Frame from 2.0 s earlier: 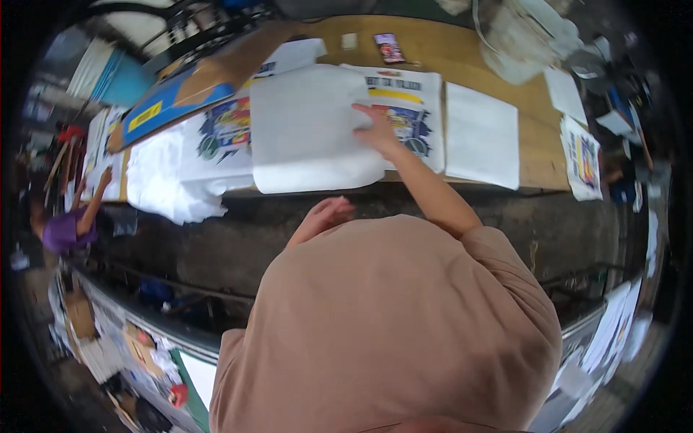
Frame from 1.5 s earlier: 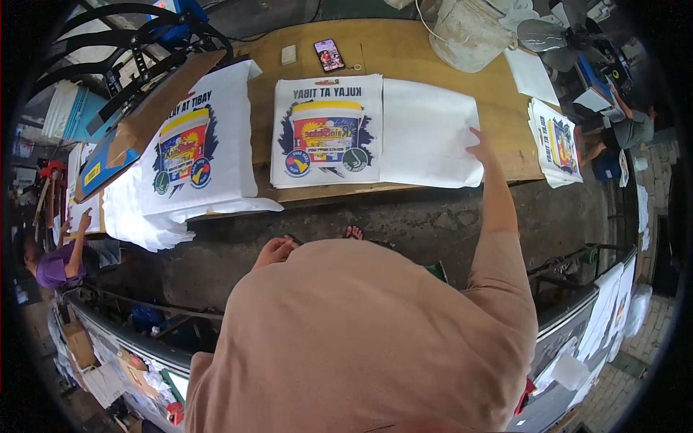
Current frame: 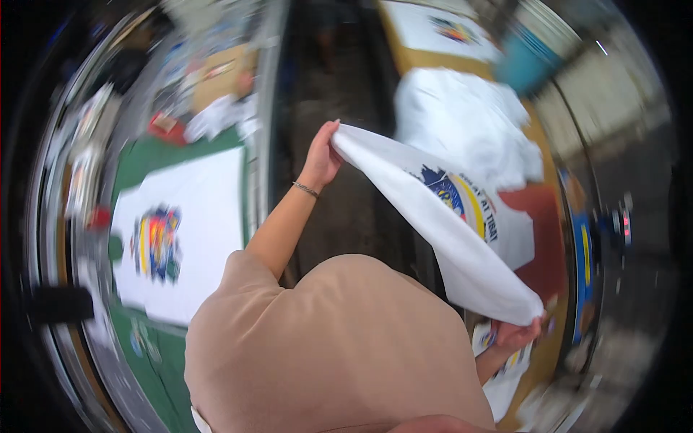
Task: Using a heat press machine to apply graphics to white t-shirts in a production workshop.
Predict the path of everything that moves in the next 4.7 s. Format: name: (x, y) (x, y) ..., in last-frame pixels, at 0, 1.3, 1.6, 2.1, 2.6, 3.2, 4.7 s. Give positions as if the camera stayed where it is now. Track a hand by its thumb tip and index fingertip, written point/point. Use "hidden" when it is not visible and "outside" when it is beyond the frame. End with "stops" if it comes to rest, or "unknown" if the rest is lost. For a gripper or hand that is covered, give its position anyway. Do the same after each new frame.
white shirt with colorful print: (449, 216) (70, 246) (107, 250) (164, 246) (180, 241) (144, 206) hidden
plain white shirt: (460, 124) (460, 124) (460, 124) (460, 124) (460, 124) (460, 124) (449, 137)
left hand: (339, 123)/(340, 129) (72, 366)/(73, 363) (126, 351)/(130, 350) (212, 321)/(207, 330) (250, 327)/(242, 331) (226, 308)/(212, 305) (453, 83)/(446, 81)
right hand: (536, 324)/(538, 303) (79, 129)/(72, 123) (125, 149)/(117, 144) (208, 165)/(202, 165) (235, 153)/(226, 153) (221, 161)/(201, 158) (496, 196)/(501, 197)

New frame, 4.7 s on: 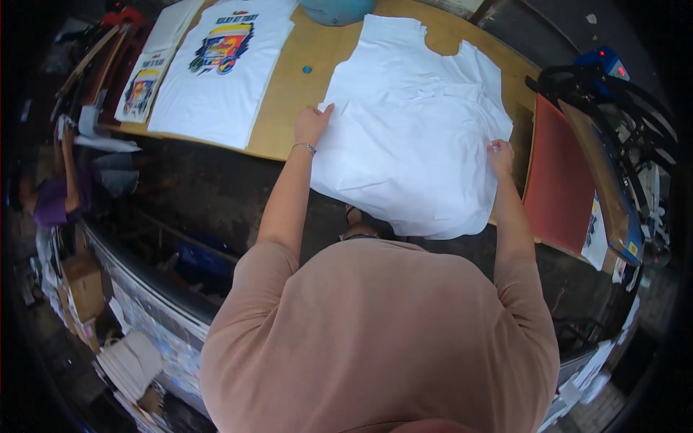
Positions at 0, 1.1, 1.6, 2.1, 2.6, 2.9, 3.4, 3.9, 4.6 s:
plain white shirt: (406, 162) (561, 302) (590, 274) (546, 225) (572, 234) (556, 211) (528, 208) (552, 224) (561, 225)
left hand: (331, 109)/(322, 115) (487, 229)/(486, 230) (530, 193)/(522, 187) (484, 144)/(478, 147) (499, 198)/(489, 197) (523, 90)/(521, 87) (472, 82)/(469, 83) (484, 185)/(482, 194) (481, 187)/(473, 194)
right hand: (492, 148)/(495, 141) (584, 298)/(584, 295) (611, 264)/(612, 261) (577, 201)/(582, 198) (585, 240)/(583, 239) (608, 177)/(609, 173) (588, 158)/(584, 153) (573, 231)/(562, 229) (577, 240)/(573, 240)

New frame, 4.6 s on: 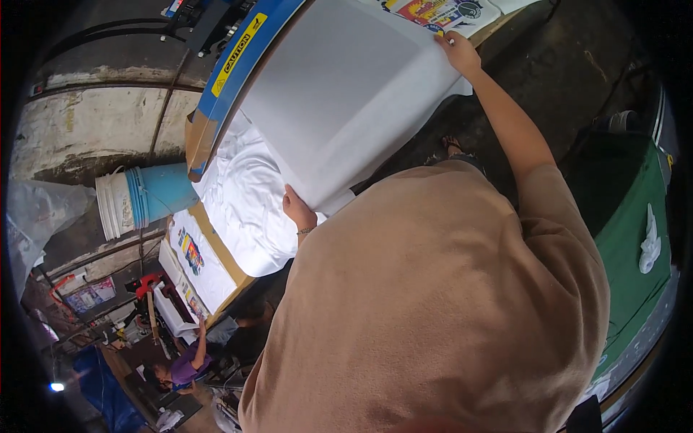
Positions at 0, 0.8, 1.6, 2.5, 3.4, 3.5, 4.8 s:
plain white shirt: (341, 103) (368, 130) stops
transfer sheet with colorful graphic: (439, 11) outside outside (329, 92) (324, 87) stops
left hand: (285, 186)/(297, 189) (385, 185)/(391, 190) (419, 24)/(436, 20) (288, 111)/(266, 112) (278, 112)/(269, 105) (277, 112)/(268, 105) (305, 149)/(293, 140)
right hand: (436, 38)/(443, 41) (415, 47)/(428, 40) (543, 11)/(541, 6) (390, 63)/(377, 45) (369, 53)/(358, 32) (369, 54)/(359, 32) (408, 49)/(392, 37)

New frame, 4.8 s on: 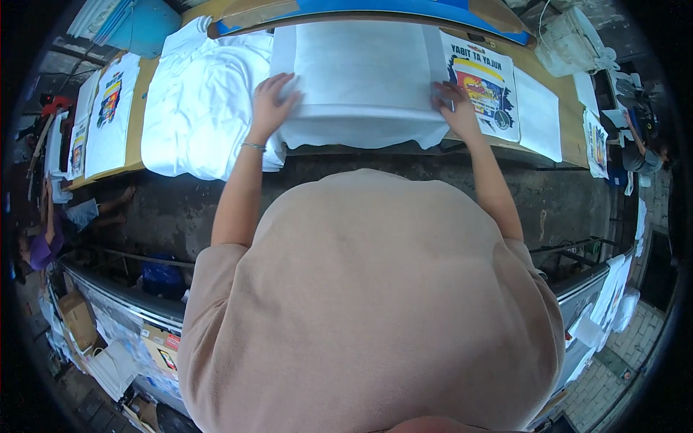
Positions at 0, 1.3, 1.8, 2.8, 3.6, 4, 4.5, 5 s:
transfer sheet with colorful graphic: (363, 65) (355, 108) hidden hidden hidden hidden hidden hidden
blue heat press lid with handle: (368, 9) (368, 39) (354, 49) (328, 43) stops
plain white shirt: (206, 108) (206, 108) (206, 108) (206, 108) (206, 108) (205, 107) (194, 140) (196, 134)
left hand: (293, 94)/(291, 77) (364, 4)/outside (359, 132)/(352, 134) (196, 149)/(186, 147) (193, 143)/(184, 141) (179, 140)/(182, 140) (170, 150)/(186, 146) (160, 151)/(172, 148)
right hand: (441, 102)/(441, 84) outside (378, 136)/(382, 133) (301, 91)/(299, 83) (280, 104)/(292, 107) (285, 108)/(293, 107) (250, 137)/(244, 139) (285, 147)/(275, 147)

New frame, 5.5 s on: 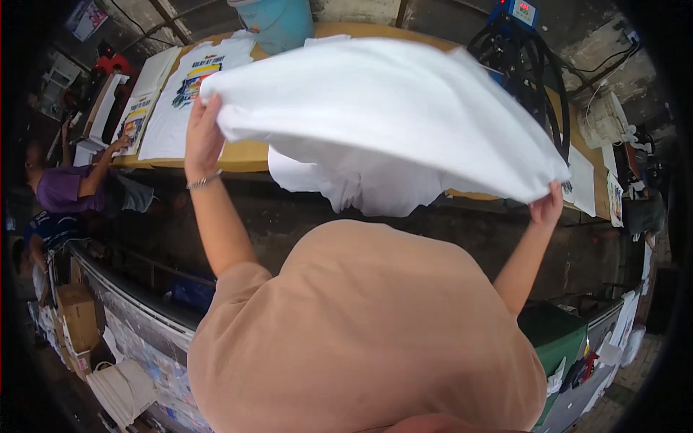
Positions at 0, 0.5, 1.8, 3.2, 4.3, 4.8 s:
plain white shirt: (384, 108) (381, 59) (395, 82) (405, 130) stops
left hand: (225, 94)/(236, 86) (188, 35)/(192, 21) (117, 112)/(115, 99) (477, 304)/(466, 321) (557, 277)/(549, 277) (509, 294)/(504, 291)
right hand: (555, 170)/(544, 157) (566, 92)/(568, 91) (588, 121)/(596, 114) (540, 341)/(541, 362) (559, 319)/(566, 315) (541, 340)/(551, 337)

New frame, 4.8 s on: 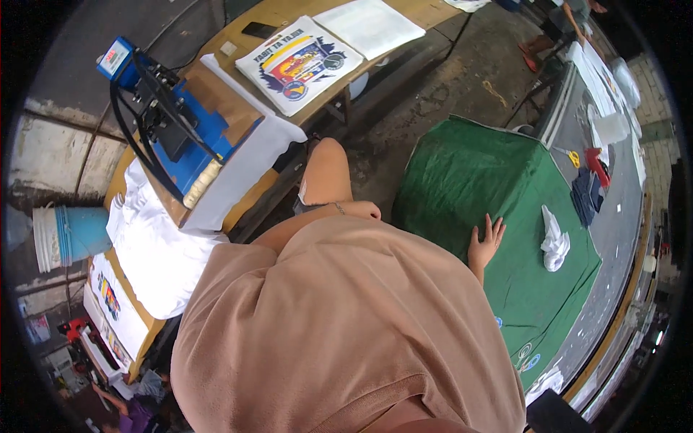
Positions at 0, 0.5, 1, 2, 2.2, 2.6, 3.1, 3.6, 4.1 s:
left hand: (380, 227)/(379, 222) (406, 194)/(399, 189) (382, 206)/(372, 207) stops
right hand: (478, 229)/(489, 215) (477, 230)/(487, 218) (475, 226)/(488, 217) (491, 245)/(508, 246) stops

